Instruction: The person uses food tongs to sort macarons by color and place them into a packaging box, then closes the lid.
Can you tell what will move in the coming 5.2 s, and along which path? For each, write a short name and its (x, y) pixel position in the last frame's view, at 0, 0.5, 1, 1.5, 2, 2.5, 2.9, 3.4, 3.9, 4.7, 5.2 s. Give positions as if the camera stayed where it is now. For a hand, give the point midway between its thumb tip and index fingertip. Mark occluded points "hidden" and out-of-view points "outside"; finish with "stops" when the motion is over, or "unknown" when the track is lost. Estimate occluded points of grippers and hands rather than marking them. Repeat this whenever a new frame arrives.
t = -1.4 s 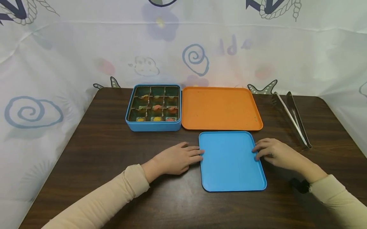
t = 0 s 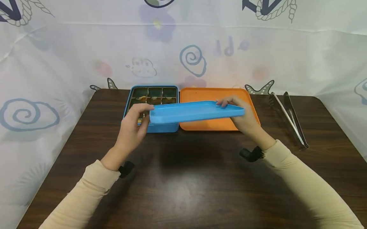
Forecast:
blue square lid: (195, 112) (168, 83) (161, 89) (154, 95) (153, 99) (153, 101) stops
left hand: (147, 111) (131, 94) (128, 94) (121, 96) (121, 100) (121, 102) (125, 103) (127, 103) (129, 103) (133, 100) (134, 99)
right hand: (217, 108) (199, 90) (186, 93) (173, 98) (169, 101) (169, 102) stops

